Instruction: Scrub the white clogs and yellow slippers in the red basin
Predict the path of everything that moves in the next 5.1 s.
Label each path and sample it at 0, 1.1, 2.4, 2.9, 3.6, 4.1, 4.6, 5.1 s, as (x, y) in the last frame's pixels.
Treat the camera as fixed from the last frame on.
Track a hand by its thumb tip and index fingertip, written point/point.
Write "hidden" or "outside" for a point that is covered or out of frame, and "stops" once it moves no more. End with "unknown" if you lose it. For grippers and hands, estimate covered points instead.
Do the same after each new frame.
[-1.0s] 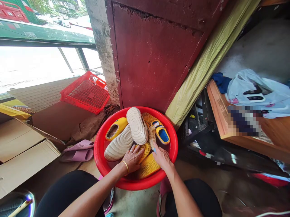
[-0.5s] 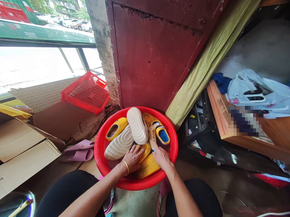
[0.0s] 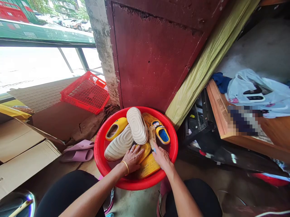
yellow slipper with white trim and blue insole: (144, 151) (144, 151) (144, 151) (142, 149) (138, 142) (132, 138) stops
left hand: (137, 168)/(144, 150) (136, 168)/(145, 152) (136, 167)/(144, 154) (137, 160)/(145, 150) (135, 146)/(139, 136) (128, 138)/(130, 130) (127, 136)/(131, 133) (130, 135)/(135, 138)

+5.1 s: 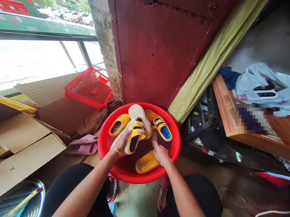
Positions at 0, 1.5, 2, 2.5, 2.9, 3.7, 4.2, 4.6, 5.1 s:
scrub brush with blue handle: (155, 139) (155, 138) (155, 138) (155, 137) (155, 137) (155, 137) (156, 139) (158, 129) (140, 139)
yellow slipper with white trim and blue insole: (135, 135) (137, 138) (141, 141) (141, 143) (141, 143) (140, 143) (143, 141) (144, 135) (150, 141)
left hand: (132, 131)/(137, 134) (135, 135)/(139, 136) (138, 139)/(142, 136) (138, 139)/(140, 141) (136, 139)/(137, 144) (136, 138)/(136, 145) (143, 153)/(142, 137) (143, 143)/(144, 133) (148, 153)/(146, 145)
right hand: (155, 152)/(155, 141) (156, 151)/(155, 141) (155, 152)/(155, 141) (156, 152)/(155, 141) (156, 151)/(155, 141) (156, 152)/(155, 141) (158, 149)/(157, 139) (161, 145)/(160, 132) (155, 150)/(148, 140)

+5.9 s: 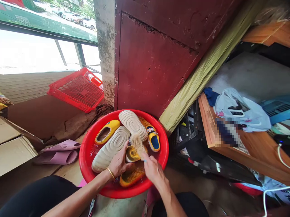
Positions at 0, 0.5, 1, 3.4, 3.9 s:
scrub brush with blue handle: (140, 149) (136, 146) (136, 145) (124, 154) (136, 146)
yellow slipper with white trim and blue insole: (134, 154) (130, 152) (130, 153) (131, 149) (127, 156)
left hand: (132, 163)/(128, 141) (127, 161)/(123, 138) (128, 160)/(127, 148) (122, 146)/(121, 148) (125, 156)/(121, 155)
right hand: (149, 162)/(143, 153) (140, 161)/(136, 152) (138, 164)/(134, 154) (132, 171)/(127, 159) (139, 161)/(137, 150)

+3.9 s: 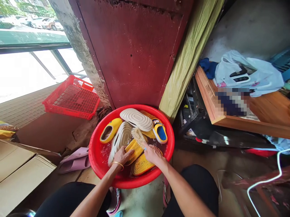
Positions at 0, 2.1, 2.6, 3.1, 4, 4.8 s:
scrub brush with blue handle: (140, 139) (129, 134) (135, 156) (137, 153) (144, 157) (152, 130)
yellow slipper with white trim and blue insole: (134, 150) (130, 143) (133, 140) (136, 143) (135, 140) (126, 128)
left hand: (132, 150)/(128, 150) (122, 142)/(129, 147) (125, 144)/(130, 147) (132, 147)/(134, 147) (135, 144)/(137, 145) (125, 134)/(124, 132)
right hand: (146, 151)/(142, 142) (138, 157)/(132, 143) (143, 169)/(138, 163) (142, 162)/(138, 163) (155, 168)/(148, 166) (154, 140)/(153, 132)

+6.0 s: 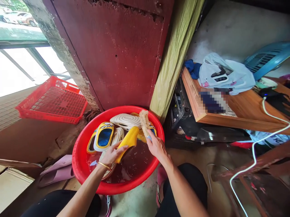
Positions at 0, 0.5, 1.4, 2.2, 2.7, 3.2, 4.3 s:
scrub brush with blue handle: (145, 126) (133, 129) (129, 133) (124, 157) (131, 154) (133, 158) (118, 138)
yellow slipper with green cartoon: (127, 143) (108, 145) (112, 149) (112, 139) (114, 144) (116, 142) (113, 144)
left hand: (129, 148)/(129, 143) (119, 148)/(120, 143) (117, 150)/(119, 147) (115, 143)/(119, 143) (117, 147)/(121, 147) (109, 143)/(115, 144) (117, 157)/(117, 156)
right hand: (148, 140)/(148, 130) (137, 143)/(135, 132) (134, 148)/(131, 139) (128, 166)/(123, 165) (127, 154)/(122, 153) (145, 169)/(136, 160) (129, 153)/(124, 143)

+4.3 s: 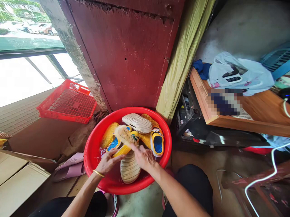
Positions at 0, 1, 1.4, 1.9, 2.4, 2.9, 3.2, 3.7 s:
scrub brush with blue handle: (126, 139) (130, 153) (137, 138) (143, 143) (140, 136) (127, 145) (114, 153) (135, 141)
yellow slipper with green cartoon: (127, 145) (127, 149) (127, 148) (128, 148) (120, 143) (126, 142) (129, 142) (125, 147)
left hand: (126, 158)/(125, 157) (114, 164)/(120, 156) unknown
right hand: (137, 154)/(131, 144) (142, 168)/(133, 158) (144, 151)/(139, 141) (149, 155)/(145, 146) (145, 150)/(142, 140) (136, 158)/(131, 148) (135, 160)/(128, 150) (141, 155)/(137, 146)

